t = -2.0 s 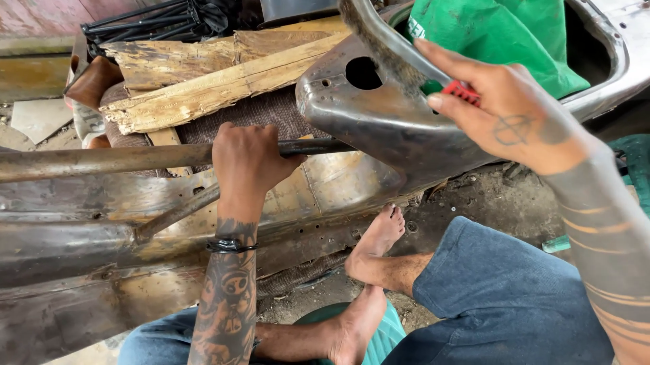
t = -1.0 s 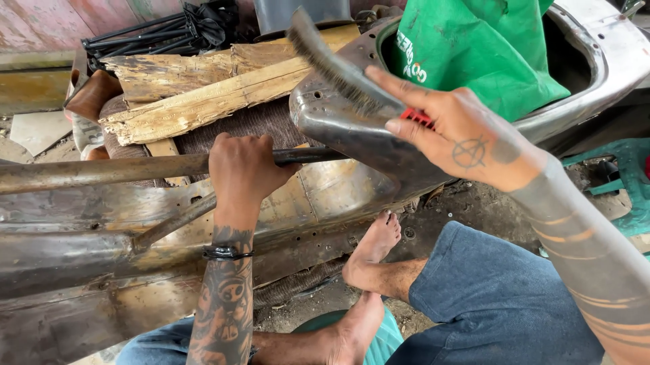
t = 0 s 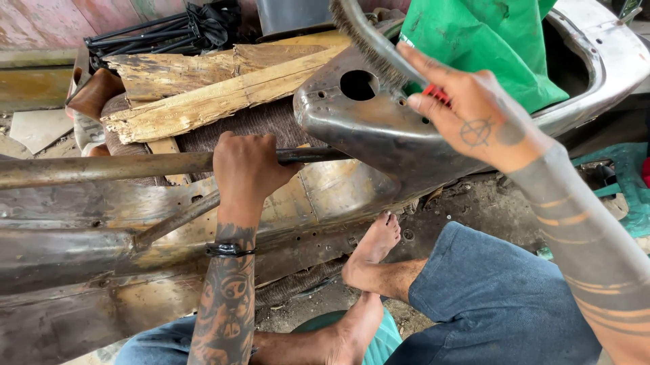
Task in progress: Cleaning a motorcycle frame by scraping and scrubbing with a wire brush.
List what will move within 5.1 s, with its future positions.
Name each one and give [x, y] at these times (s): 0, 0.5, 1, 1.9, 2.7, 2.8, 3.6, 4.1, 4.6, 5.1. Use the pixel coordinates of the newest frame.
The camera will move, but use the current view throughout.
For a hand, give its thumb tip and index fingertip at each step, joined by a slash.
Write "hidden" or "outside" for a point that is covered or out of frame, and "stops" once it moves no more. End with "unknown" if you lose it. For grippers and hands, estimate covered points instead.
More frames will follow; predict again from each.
wire brush with red handle: [384, 53] [361, 81] [372, 68] [392, 51] [389, 56] [372, 79] [403, 67] [390, 66] [381, 66] [395, 67]
right hand: [415, 98]/[404, 39] [407, 128]/[379, 71] [411, 112]/[393, 57] [428, 96]/[411, 41] [420, 102]/[409, 45] [419, 126]/[394, 70] [436, 114]/[421, 61] [429, 115]/[412, 59] [421, 111]/[402, 58] [428, 116]/[414, 62]

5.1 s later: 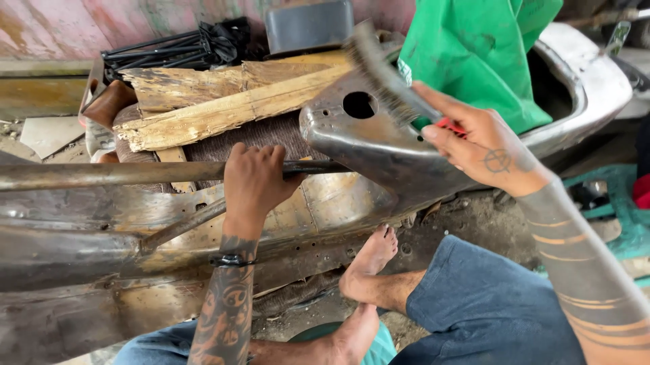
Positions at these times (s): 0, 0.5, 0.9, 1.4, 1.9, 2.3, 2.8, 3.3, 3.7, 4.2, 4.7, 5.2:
wire brush with red handle: [398, 89] [450, 54] [464, 55] [465, 45] [458, 51] [449, 55] [408, 89] [386, 79] [364, 97] [383, 83] [370, 94] [374, 94]
left hand: [308, 173]/[271, 164] [384, 173]/[353, 119] [404, 174]/[383, 112] [434, 229]/[431, 160] [438, 262]/[438, 230] [398, 242]/[420, 222] [323, 214]/[320, 187] [260, 147]/[218, 176] [255, 142]/[222, 174] stops
right hand: [427, 135]/[416, 85] [461, 115]/[466, 59] [468, 114]/[480, 56] [471, 105]/[476, 49] [469, 109]/[471, 56] [463, 109]/[464, 68] [445, 133]/[430, 94] [422, 112]/[402, 73] [409, 137]/[384, 94] [415, 116]/[401, 79] [408, 135]/[391, 89] [412, 138]/[393, 93]

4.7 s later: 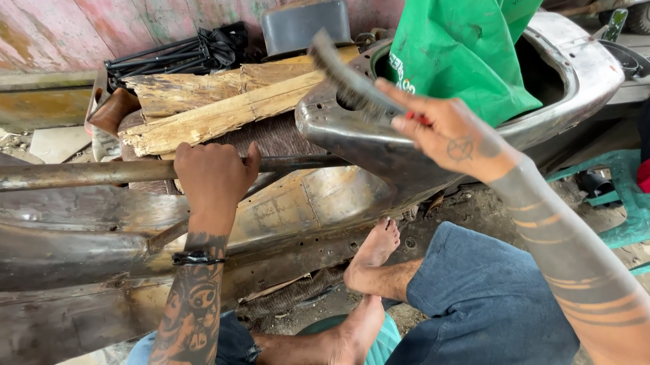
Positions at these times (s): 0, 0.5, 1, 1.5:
wire brush with red handle: [360, 87] [363, 88] [365, 90] [378, 81]
right hand: [399, 127]/[379, 82] [402, 129]/[382, 86] [404, 128]/[385, 86] [411, 124]/[399, 78]

